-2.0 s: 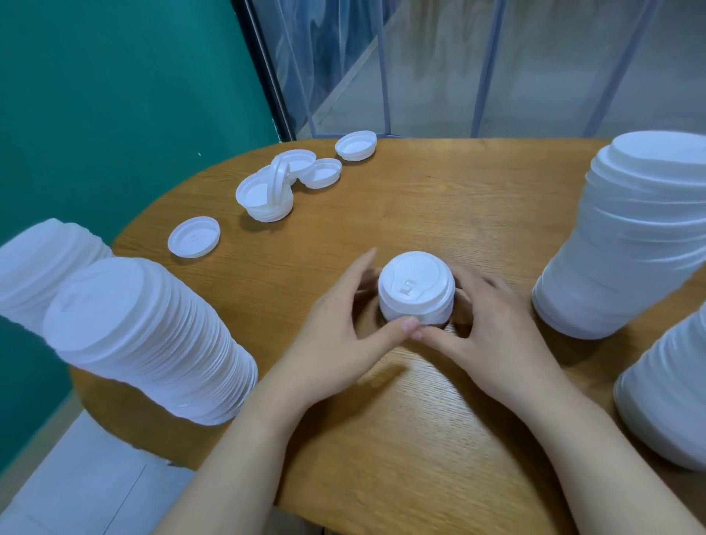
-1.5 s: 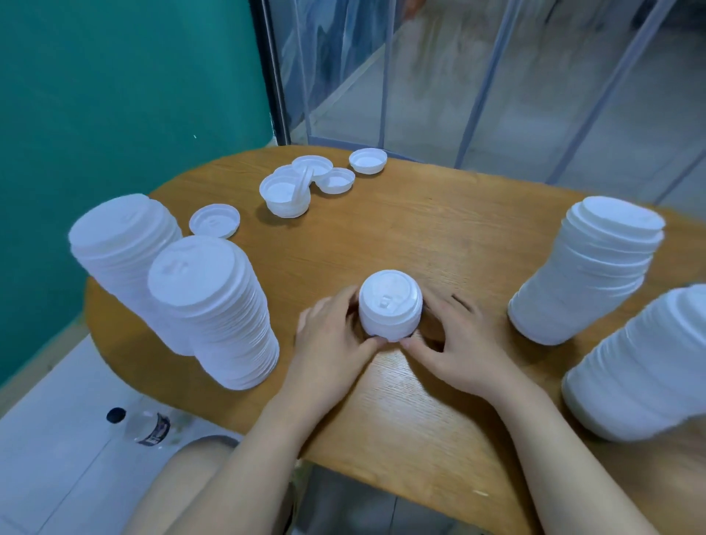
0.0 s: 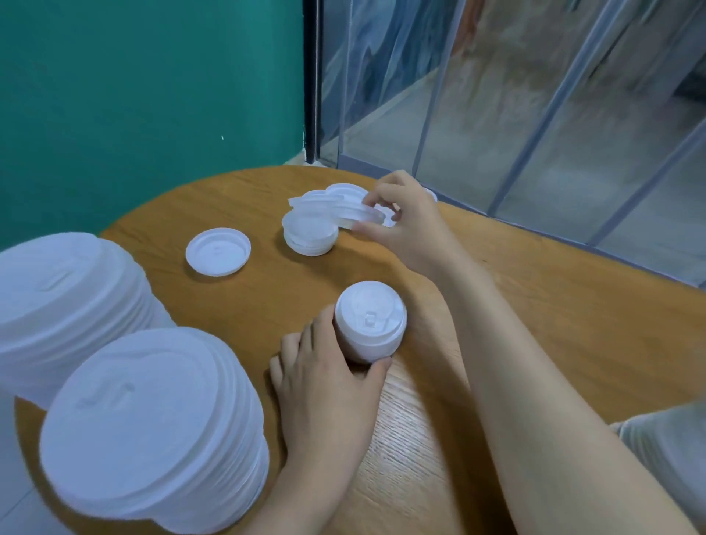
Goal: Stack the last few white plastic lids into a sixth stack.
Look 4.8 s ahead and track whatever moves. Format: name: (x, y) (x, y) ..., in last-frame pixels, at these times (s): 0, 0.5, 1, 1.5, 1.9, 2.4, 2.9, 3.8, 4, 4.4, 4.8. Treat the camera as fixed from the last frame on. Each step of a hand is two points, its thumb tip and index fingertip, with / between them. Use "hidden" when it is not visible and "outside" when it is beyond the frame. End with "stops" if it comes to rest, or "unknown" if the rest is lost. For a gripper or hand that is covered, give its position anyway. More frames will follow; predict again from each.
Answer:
small white plastic lid: (336, 210) (440, 262) (419, 272) (404, 274) (387, 291) (386, 300) stops
small white plastic lid: (429, 195) (429, 195) (429, 195) (429, 195) (429, 195) (429, 195) (409, 199) (453, 279) (453, 280) (453, 270) (406, 263)
left hand: (390, 351)/(338, 307) (394, 355)/(346, 311) (400, 353)/(356, 306) (399, 343)/(361, 299) (399, 345)/(360, 306) (400, 345)/(360, 298) (405, 352)/(361, 297) (403, 347)/(357, 307) stops
right hand: (354, 226)/(363, 214) (452, 254)/(454, 238) (406, 290)/(438, 253) (414, 308)/(396, 263) (395, 323)/(380, 274) (420, 269)/(409, 240) (419, 217)/(413, 211) (470, 274)/(474, 264) (432, 290)/(469, 266) (440, 284)/(465, 264) (409, 297)/(416, 249)

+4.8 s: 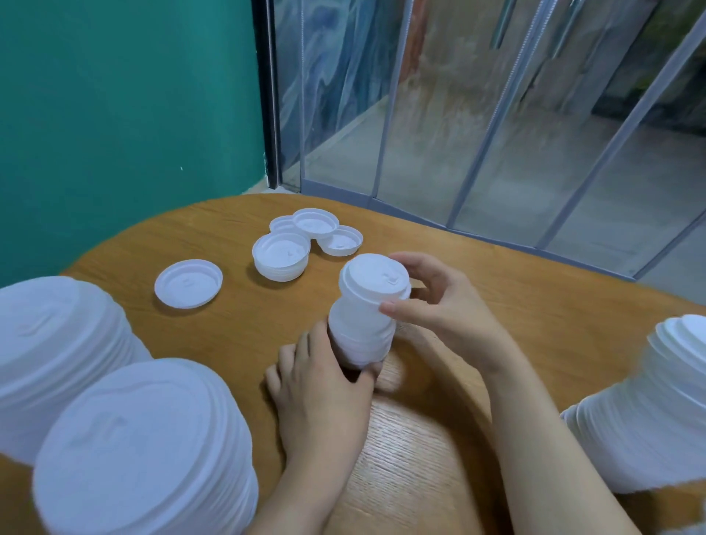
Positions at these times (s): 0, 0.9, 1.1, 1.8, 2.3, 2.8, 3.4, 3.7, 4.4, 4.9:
small white plastic lid: (375, 278) (363, 309) (363, 309) (363, 309) (363, 309) (363, 309) hidden hidden hidden hidden
small white plastic lid: (341, 240) (341, 240) (338, 241) (422, 301) (419, 311) (430, 288) (372, 303) (367, 308) stops
left hand: (375, 359)/(333, 324) (380, 357)/(331, 315) (380, 358)/(331, 316) (383, 358)/(333, 326) (381, 357)/(332, 322) (381, 356)/(333, 321) (381, 354)/(337, 312) (381, 354)/(336, 313) (387, 373)/(339, 326) (398, 396)/(345, 333)
right hand: (381, 309)/(383, 265) (373, 253)/(369, 236) (357, 253)/(348, 242) (441, 298)/(437, 297) (436, 309)/(449, 303) (416, 305)/(443, 282) (364, 333)/(380, 283) (359, 332)/(375, 290) (336, 256)/(337, 228) (337, 237)/(343, 244)

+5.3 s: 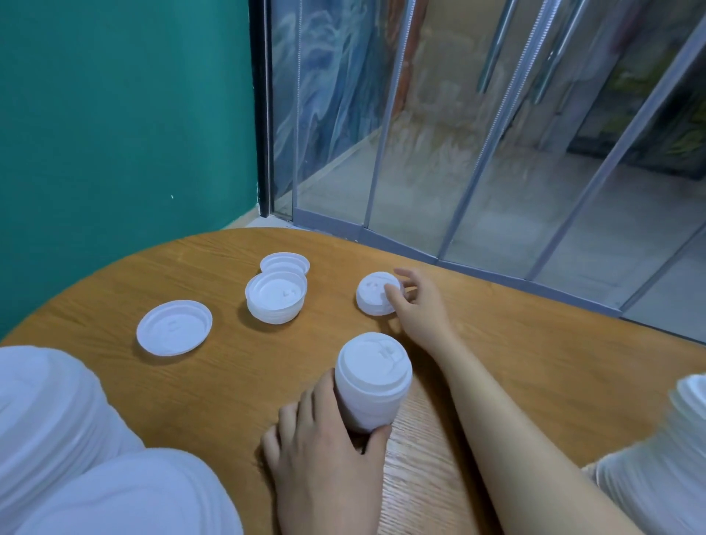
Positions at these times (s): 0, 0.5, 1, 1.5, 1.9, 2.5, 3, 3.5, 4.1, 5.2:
small white plastic lid: (378, 293) (377, 297) (384, 333) (375, 355) (379, 350) (379, 350) (379, 350) (379, 350) (379, 350) hidden
small white plastic lid: (285, 264) (285, 264) (285, 264) (285, 264) (285, 264) (283, 262) (359, 272) (423, 313) (421, 318) (385, 338)
left hand: (400, 441)/(344, 382) (397, 436)/(344, 379) (385, 421)/(341, 382) (383, 419)/(335, 374) (381, 423)/(340, 386) (397, 434)/(342, 378) (393, 430)/(342, 377) (392, 428)/(338, 383) (392, 420)/(342, 376) (391, 422)/(342, 376)
right hand: (385, 287)/(394, 269) (365, 307)/(386, 285) (376, 357)/(392, 318) (364, 384)/(379, 332) (357, 315)/(364, 279) (317, 276)/(306, 265) (377, 276)/(374, 283) (446, 309)/(442, 287) (417, 329)/(433, 308) (387, 372)/(376, 317)

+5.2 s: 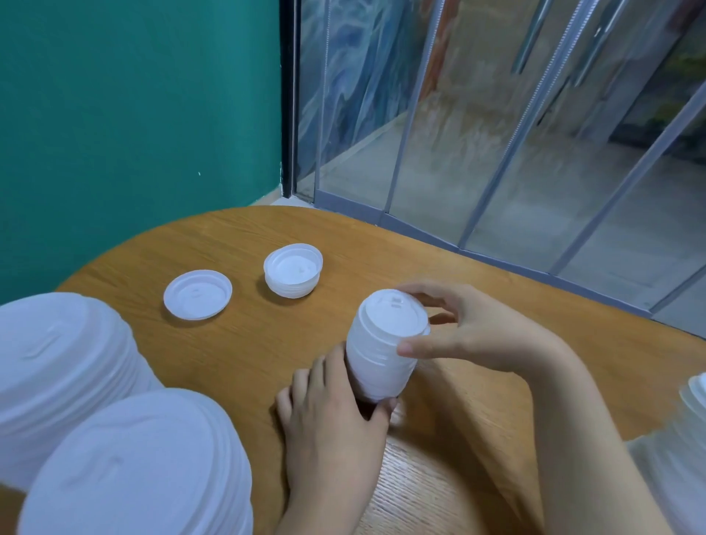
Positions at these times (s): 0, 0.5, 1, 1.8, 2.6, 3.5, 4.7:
small white plastic lid: (394, 315) (387, 333) (383, 337) (377, 351) (377, 351) (377, 351) hidden
small white plastic lid: (293, 266) (293, 266) (293, 266) (293, 266) (304, 263) (406, 300) (399, 341)
left hand: (395, 397)/(351, 351) (411, 401)/(353, 344) (407, 389)/(356, 339) (413, 389)/(352, 345) (409, 412)/(350, 356) (415, 419)/(351, 363) (411, 417)/(361, 368)
right hand: (394, 349)/(387, 296) (391, 371)/(380, 307) (386, 376)/(374, 317) (382, 288)/(379, 281) (330, 264)/(338, 273) (428, 310)/(411, 289) (381, 374)/(394, 313)

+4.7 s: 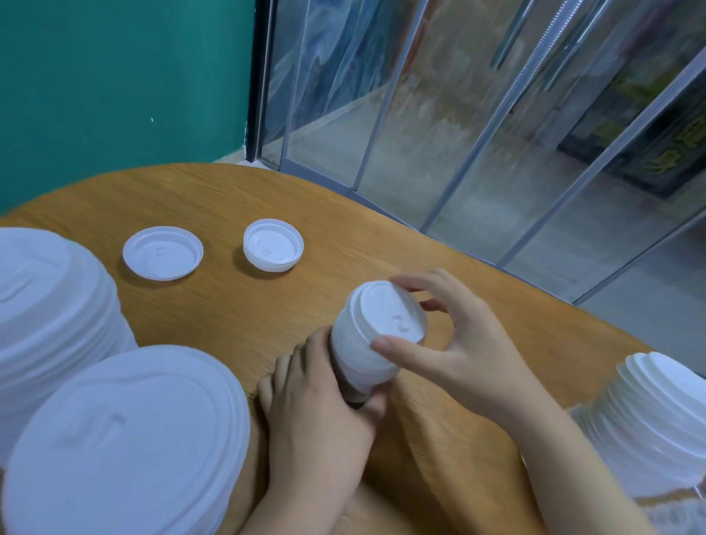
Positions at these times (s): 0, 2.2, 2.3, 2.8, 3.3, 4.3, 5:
small white plastic lid: (388, 313) (382, 341) (382, 341) (382, 341) (382, 341) hidden hidden
small white plastic lid: (272, 243) (297, 221) (315, 221) (381, 254) (397, 280) (379, 332) (369, 336)
left hand: (389, 386)/(342, 339) (424, 439)/(373, 360) (426, 426)/(363, 342) (418, 415)/(357, 333) (410, 404)/(349, 327) (403, 383)/(351, 313) (405, 387)/(350, 315)
right hand: (375, 343)/(384, 287) (301, 243)/(297, 190) (321, 246)/(317, 188) (376, 277)/(385, 236) (381, 288)/(400, 255) (374, 365)/(380, 300) (361, 350)/(368, 278)

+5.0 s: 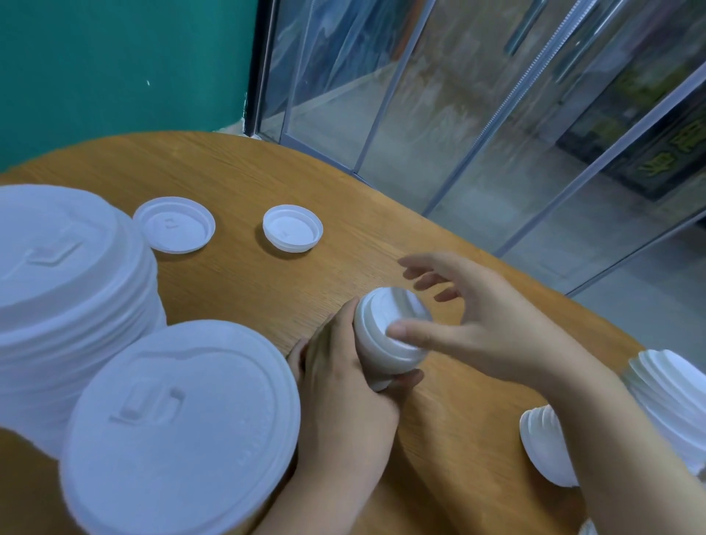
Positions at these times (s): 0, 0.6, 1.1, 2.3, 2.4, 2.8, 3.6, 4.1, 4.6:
small white plastic lid: (292, 226) (293, 225) (329, 209) (406, 308) (406, 309) (404, 315) (407, 320) stops
small white plastic lid: hidden hidden (286, 226) (286, 226) (286, 226) (286, 226) (286, 226) (288, 226) (308, 218)
left hand: (421, 373)/(370, 299) (438, 387)/(366, 291) (439, 380)/(376, 298) (429, 375)/(382, 296) (428, 374)/(381, 294) (430, 376)/(380, 299) (444, 383)/(378, 293) (458, 394)/(397, 303) (462, 396)/(400, 307)
right hand: (391, 335)/(392, 263) (293, 251)/(285, 197) (325, 234)/(322, 180) (410, 354)/(407, 287) (412, 355)/(408, 289) (415, 337)/(403, 297) (340, 249)/(344, 227) (290, 252)/(297, 200) (307, 246)/(307, 193)

